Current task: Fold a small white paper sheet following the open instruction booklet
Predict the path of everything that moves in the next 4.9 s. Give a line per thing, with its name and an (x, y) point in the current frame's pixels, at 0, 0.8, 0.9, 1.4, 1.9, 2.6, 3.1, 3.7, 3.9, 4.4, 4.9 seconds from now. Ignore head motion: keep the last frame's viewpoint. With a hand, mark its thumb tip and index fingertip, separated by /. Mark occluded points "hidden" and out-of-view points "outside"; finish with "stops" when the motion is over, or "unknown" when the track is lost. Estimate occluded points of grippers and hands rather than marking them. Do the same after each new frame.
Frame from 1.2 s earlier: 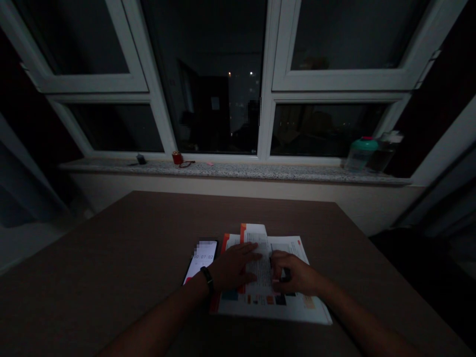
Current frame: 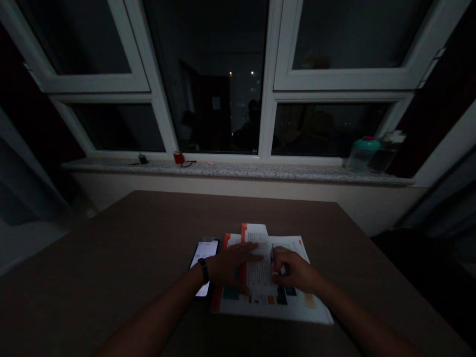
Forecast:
small white printed paper sheet with red edge: (257, 258) (257, 258) (257, 258) (254, 273) (254, 281) (254, 288) (254, 288) (254, 289) (250, 292) stops
left hand: (247, 298)/(262, 258) (258, 291)/(265, 259) (258, 291)/(265, 257) (262, 287)/(263, 270) (265, 296)/(268, 272) (266, 291)/(271, 276) (265, 291)/(268, 276) (265, 292)/(271, 274) (266, 292)/(269, 278) stops
right hand: (275, 278)/(281, 275) (276, 295)/(281, 287) (275, 286)/(280, 281) (273, 263)/(278, 264) (275, 266)/(278, 264) (274, 265)/(277, 263) (274, 255)/(278, 255) (274, 259)/(277, 258) (275, 266)/(278, 265) (275, 255)/(278, 255) (277, 247)/(280, 249)

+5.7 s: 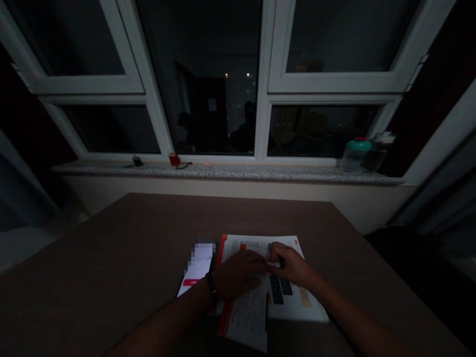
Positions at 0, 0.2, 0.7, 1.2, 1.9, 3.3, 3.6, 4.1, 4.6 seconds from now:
left hand: (260, 286)/(269, 275) (260, 286)/(268, 273) (260, 289)/(270, 268) (261, 286)/(266, 274) (261, 287)/(267, 267) (261, 292)/(266, 261) stops
right hand: (271, 267)/(275, 265) (272, 262)/(276, 261) (272, 257)/(275, 257) (273, 254)/(277, 255) (273, 255)/(276, 255) (276, 249)/(280, 251) (273, 254)/(277, 256) (270, 267)/(275, 267) (271, 265)/(275, 265)

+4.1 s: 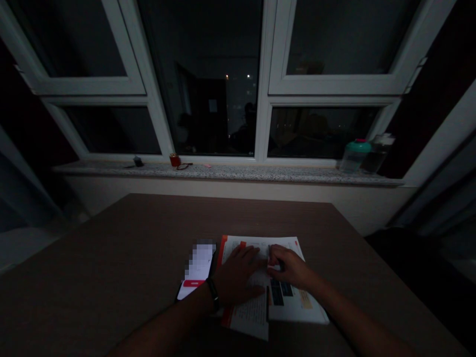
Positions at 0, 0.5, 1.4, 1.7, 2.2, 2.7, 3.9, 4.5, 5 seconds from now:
small white printed paper sheet with red edge: (250, 287) (250, 285) (250, 278) (251, 274) (252, 272) (258, 268) (259, 268) (256, 267) (255, 267)
left hand: (262, 295)/(268, 264) (262, 291)/(266, 261) (262, 282)/(263, 264) (260, 279)/(264, 259) (260, 278)/(263, 258) (255, 277)/(265, 259) (256, 295)/(264, 261) (251, 281)/(265, 261) (257, 280)/(265, 261)
right hand: (270, 268)/(275, 268) (271, 266)/(276, 266) (270, 273)/(274, 270) (272, 260)/(274, 260) (270, 270)/(274, 269) (274, 256)/(277, 257) (274, 260)/(276, 259) (272, 263)/(275, 262) (270, 280)/(274, 277)

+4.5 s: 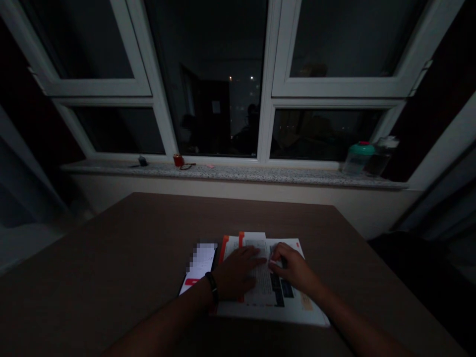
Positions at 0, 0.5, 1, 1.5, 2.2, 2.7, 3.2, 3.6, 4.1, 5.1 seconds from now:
small white printed paper sheet with red edge: (257, 268) (256, 268) (254, 265) (265, 275) (266, 275) (266, 275) (269, 272) (259, 264) (262, 267) (256, 275)
left hand: (252, 282)/(266, 263) (258, 282)/(266, 263) (255, 278)/(265, 259) (258, 276)/(267, 260) (251, 259)/(255, 246) (258, 267)/(261, 249) (255, 260)/(258, 231) (257, 259)/(252, 231) (262, 279)/(262, 255) (250, 276)/(262, 261)
right hand: (273, 265)/(276, 264) (270, 282)/(274, 279) (271, 296)/(275, 290) (273, 262)/(275, 264) (274, 263)/(275, 263) (274, 263)/(275, 263) (276, 255)/(278, 259) (280, 251)/(283, 255) (285, 252)/(287, 252) (275, 262)/(274, 261)

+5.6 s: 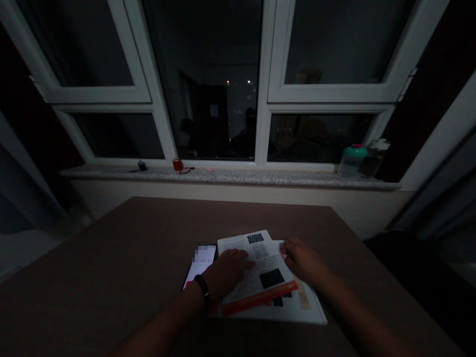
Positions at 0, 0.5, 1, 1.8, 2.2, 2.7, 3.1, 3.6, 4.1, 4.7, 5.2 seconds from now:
small white printed paper sheet with red edge: (254, 273) (253, 273) (254, 270) (252, 278) (257, 280) (259, 279) (259, 266) (257, 260) (259, 271) (257, 268) (256, 268)
left hand: (241, 274)/(257, 266) (245, 283)/(253, 265) (252, 293)/(260, 264) (235, 269)/(250, 255) (229, 278)/(249, 259) (232, 278)/(251, 259) (239, 267)/(251, 255) (241, 258)/(249, 246) (243, 259)/(247, 256) (246, 258)/(246, 262) (247, 262)/(250, 266)
right hand: (286, 254)/(283, 256) (283, 251)/(285, 262) (279, 254)/(273, 244) (267, 271)/(260, 263) (272, 263)/(269, 261) (270, 266)/(270, 260) (275, 254)/(268, 243) (274, 258)/(264, 253) (272, 261)/(271, 264) (270, 262)/(269, 265) (266, 267)/(265, 271)

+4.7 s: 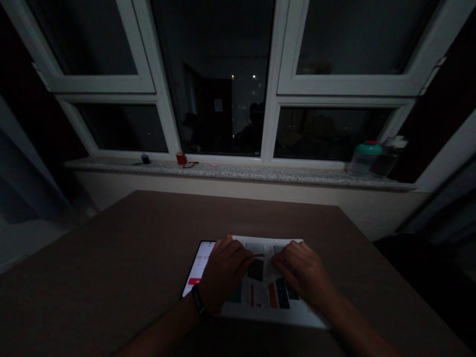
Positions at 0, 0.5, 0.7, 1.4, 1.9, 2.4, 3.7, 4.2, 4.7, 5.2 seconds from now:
small white printed paper sheet with red edge: (263, 268) (262, 268) (263, 268) (267, 269) (267, 274) (269, 275) (263, 275) stops
left hand: (252, 257)/(252, 261) (252, 261)/(255, 266) (256, 267)/(262, 269) (262, 273)/(267, 274) (262, 273)/(266, 274) (253, 262)/(257, 258) (247, 262)/(250, 258) (245, 265)/(249, 261) stops
right hand: (277, 262)/(276, 264) (273, 267)/(272, 271) (273, 270)/(272, 273) (273, 275)/(268, 263) (274, 273)/(269, 273) (284, 254)/(283, 259) (276, 254)/(275, 260) (274, 256)/(273, 261) (268, 265)/(271, 258) (268, 272)/(268, 258)

